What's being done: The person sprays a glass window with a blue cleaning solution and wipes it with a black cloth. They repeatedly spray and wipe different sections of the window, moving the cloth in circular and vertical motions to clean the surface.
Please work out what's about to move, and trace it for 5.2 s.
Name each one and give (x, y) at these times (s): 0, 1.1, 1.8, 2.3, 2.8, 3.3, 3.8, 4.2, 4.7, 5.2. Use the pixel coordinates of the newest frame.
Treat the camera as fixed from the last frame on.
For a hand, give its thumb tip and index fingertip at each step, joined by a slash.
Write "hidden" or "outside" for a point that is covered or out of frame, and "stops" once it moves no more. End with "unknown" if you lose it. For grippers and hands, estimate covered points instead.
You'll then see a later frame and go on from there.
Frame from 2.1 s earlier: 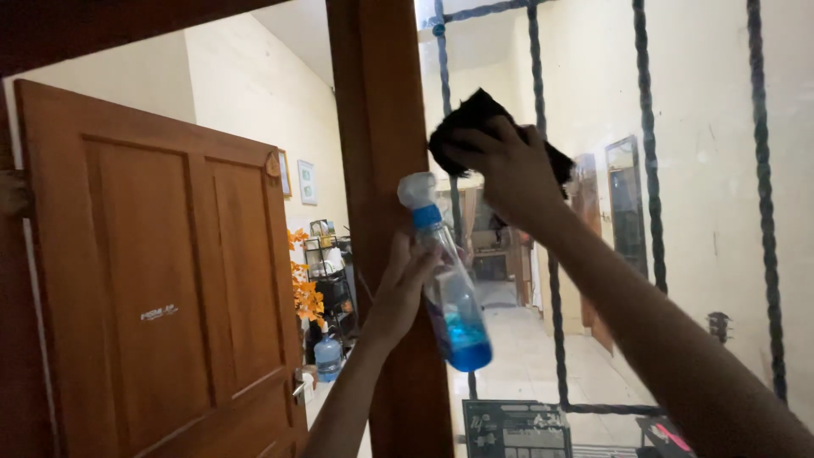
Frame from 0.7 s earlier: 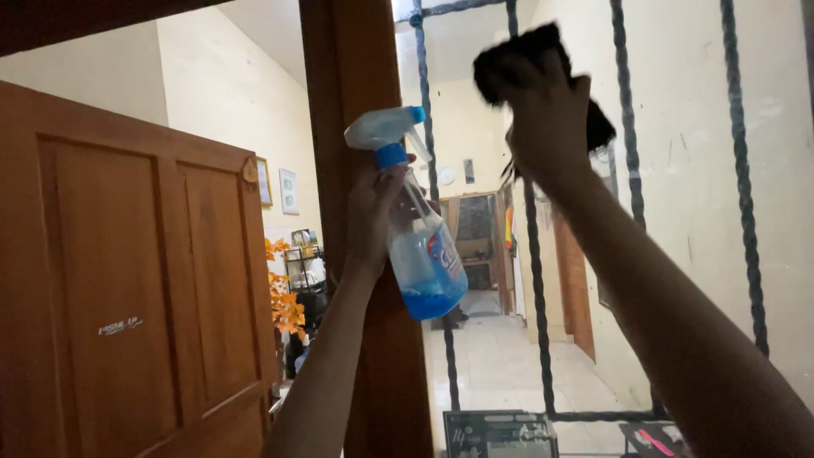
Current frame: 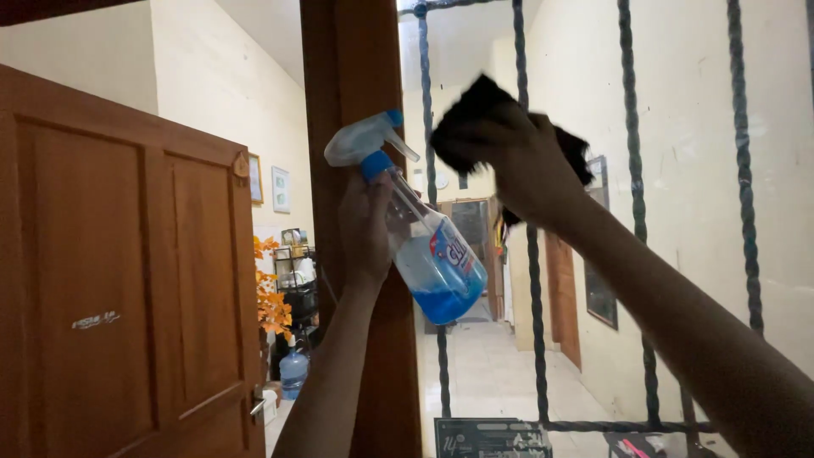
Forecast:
spray bottle of blue glass cleaner: (418, 232) (422, 236) (432, 246) (433, 244) (433, 245) (437, 241) (448, 257) (451, 286) (446, 304) (455, 310)
black cloth: (499, 134) (496, 101) (526, 87) (536, 108) (582, 109) (607, 113) (550, 139) (525, 172) (529, 181) (555, 194)
left hand: (382, 178)/(391, 168) (400, 183)/(404, 182) (407, 189)/(403, 202) (414, 186)/(413, 197) (418, 191)/(418, 195) (436, 187)/(425, 198) (451, 199)/(439, 210) (451, 235)/(438, 240) (446, 255)/(434, 251) (445, 258)/(442, 257)
right hand: (510, 163)/(465, 153) (499, 131)/(460, 117) (513, 101)/(496, 99) (527, 133)/(506, 127) (578, 148)/(535, 105) (589, 145)/(568, 128) (535, 174)/(513, 137) (532, 220)/(489, 177) (544, 228)/(505, 193) (570, 233)/(522, 190)

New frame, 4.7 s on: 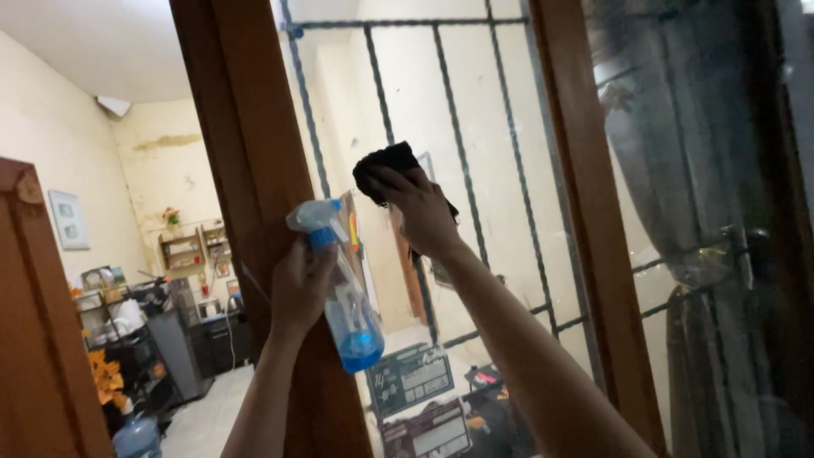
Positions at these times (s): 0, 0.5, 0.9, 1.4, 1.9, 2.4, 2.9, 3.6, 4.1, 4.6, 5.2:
spray bottle of blue glass cleaner: (343, 293) (350, 297) (352, 288) (345, 307) (362, 307) (353, 313) (352, 311) (349, 314) (353, 291) (333, 268) (340, 294)
black cloth: (394, 178) (414, 186) (401, 210) (394, 187) (515, 106) (446, 155) (402, 172) (471, 137) (437, 152) (429, 84) (346, 62)
left hand: (338, 248)/(324, 249) (335, 253)/(329, 254) (335, 244)/(321, 254) (327, 264)/(317, 276) (345, 262)/(339, 257) (332, 271)/(330, 268) (329, 267)/(326, 260) (329, 272)/(327, 261) (337, 255)/(329, 251) (308, 226)/(297, 235) (313, 254)/(304, 262)
right hand: (411, 215)/(376, 189) (429, 217)/(389, 186) (413, 247)/(376, 221) (367, 219)/(355, 197) (486, 89)/(493, 81) (452, 208)/(417, 155) (380, 197)/(361, 177) (469, 170)/(449, 133) (421, 171)/(412, 160) (386, 81)/(389, 78) (314, 66)/(294, 52)

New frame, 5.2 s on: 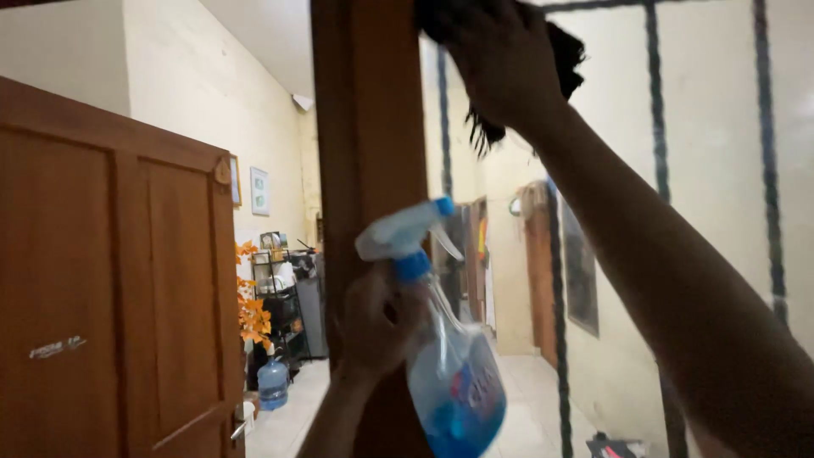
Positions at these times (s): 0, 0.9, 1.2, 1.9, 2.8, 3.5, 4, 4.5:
spray bottle of blue glass cleaner: (443, 343) (411, 411) (399, 420) (422, 450) (459, 378) (462, 346) (461, 336) (463, 348)
black cloth: (501, 45) (438, 258) (417, 62) (517, 207) (572, 217) (594, 121) (566, 70) (548, 131)
left hand: (418, 286)/(407, 292) (400, 362)/(406, 353) (392, 372)/(395, 354) (414, 390)/(418, 373) (452, 319)/(433, 328) (433, 293)/(430, 272) (426, 287)/(413, 292) (434, 293)/(423, 300)
right hand: (459, 51)/(438, 33) (438, 299)/(448, 306) (381, 58)/(360, 19) (510, 232)/(490, 195) (554, 248)/(529, 230) (569, 151)/(543, 96) (550, 104)/(517, 58) (552, 146)/(522, 142)

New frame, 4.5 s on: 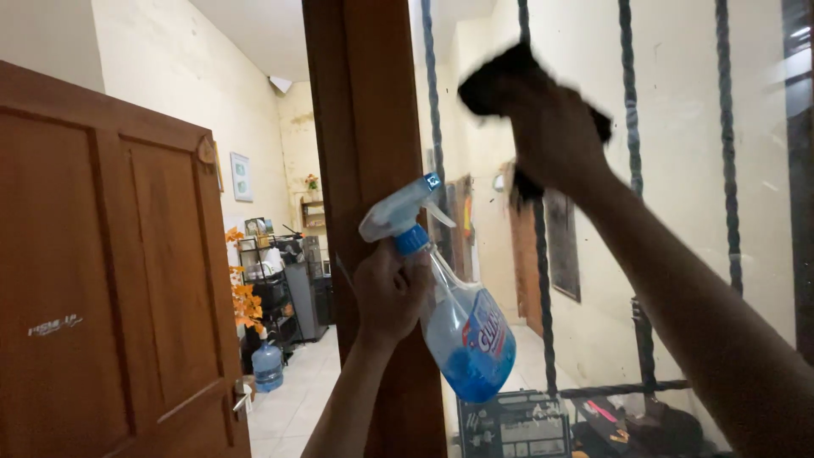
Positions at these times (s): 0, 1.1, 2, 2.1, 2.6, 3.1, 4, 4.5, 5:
spray bottle of blue glass cleaner: (452, 303) (455, 295) (470, 257) (473, 257) (488, 254) (479, 271) (474, 274) (461, 282) (444, 291)
black cloth: (524, 102) (529, 138) (553, 59) (578, 42) (562, 101) (710, 22) (706, 71) outside (801, 147)
left hand: (424, 255)/(413, 262) (436, 251)/(419, 252) (442, 204)/(437, 200) (444, 205)/(436, 213) (457, 204)/(453, 223) (451, 221)/(451, 216) (451, 259)/(450, 259) unknown
right hand: (528, 116)/(501, 113) (520, 155)/(498, 149) (554, 93)/(503, 43) (576, 83)/(550, 30) (543, 144)/(515, 98) (663, 59)/(669, 6) (675, 93)/(676, 44) outside (771, 169)/(756, 129)

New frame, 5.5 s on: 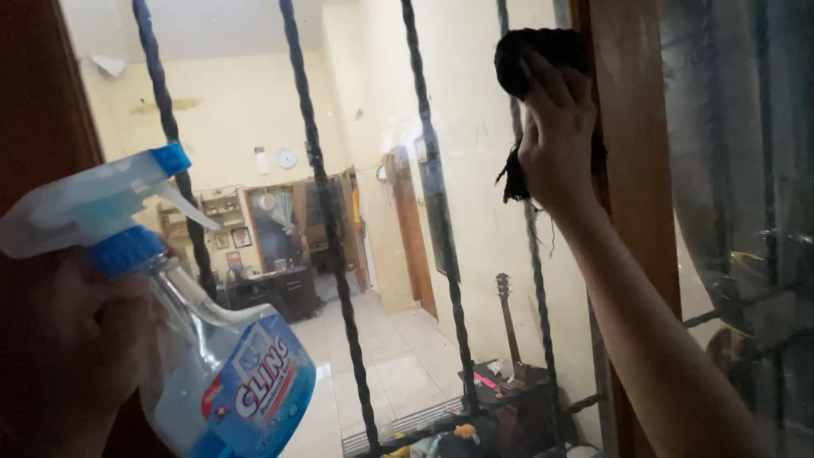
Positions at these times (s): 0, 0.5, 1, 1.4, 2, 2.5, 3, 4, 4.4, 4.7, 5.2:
spray bottle of blue glass cleaner: (198, 331) (210, 322) (212, 319) (216, 322) (206, 313) (211, 315) (217, 303) (222, 305) (220, 299) (223, 298) (216, 301)
black cloth: (549, 94) (531, 107) (506, 87) (507, 77) (499, 110) (504, 99) (500, 75) (495, 28) (429, 187) (511, 46) (358, 203)
left hand: (130, 289)/(159, 275) (147, 259)/(154, 266) (151, 253)/(164, 249) (157, 260)/(161, 251) (152, 254)/(151, 266) (151, 258)/(163, 240) (165, 240)/(171, 244) (173, 238)/(177, 242) (162, 237)/(165, 239) (170, 233)/(168, 249) (156, 244)/(154, 251)
right hand: (537, 109)/(515, 70) (524, 135)/(494, 100) (501, 119)/(465, 71) (506, 99)/(463, 70) (483, 124)/(431, 91) (473, 120)/(434, 88) (484, 107)/(434, 67) (483, 34)/(456, 4) (439, 213)/(377, 172) (493, 55)/(466, 21) (376, 238)/(308, 199)

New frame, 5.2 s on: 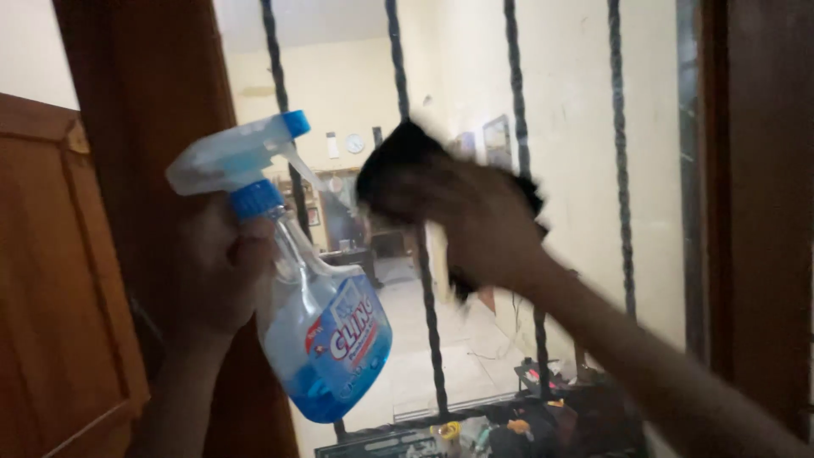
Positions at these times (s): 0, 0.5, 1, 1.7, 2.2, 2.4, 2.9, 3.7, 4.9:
spray bottle of blue glass cleaner: (305, 280) (298, 282) (290, 305) (281, 312) (284, 309) (279, 308) (276, 307) (288, 308) (287, 318)
black cloth: (440, 196) (440, 242) (416, 225) (427, 121) (389, 113) (373, 170) (395, 168) (395, 197) (389, 170)
left hand: (259, 223)/(257, 230) (253, 208)/(259, 220) (245, 238)/(259, 233) (233, 256)/(240, 247) (233, 259)/(236, 248) (226, 255)/(235, 255) (230, 254)/(233, 265) (256, 262)/(235, 278) (253, 268)/(232, 282)
right hand: (455, 232)/(393, 189) (432, 259)/(393, 241) (423, 253)/(360, 230) (427, 157)/(366, 127) (389, 154)/(319, 113) (374, 197)/(308, 162) (384, 199)/(321, 171) (372, 217)/(313, 190) (356, 190)/(311, 149)

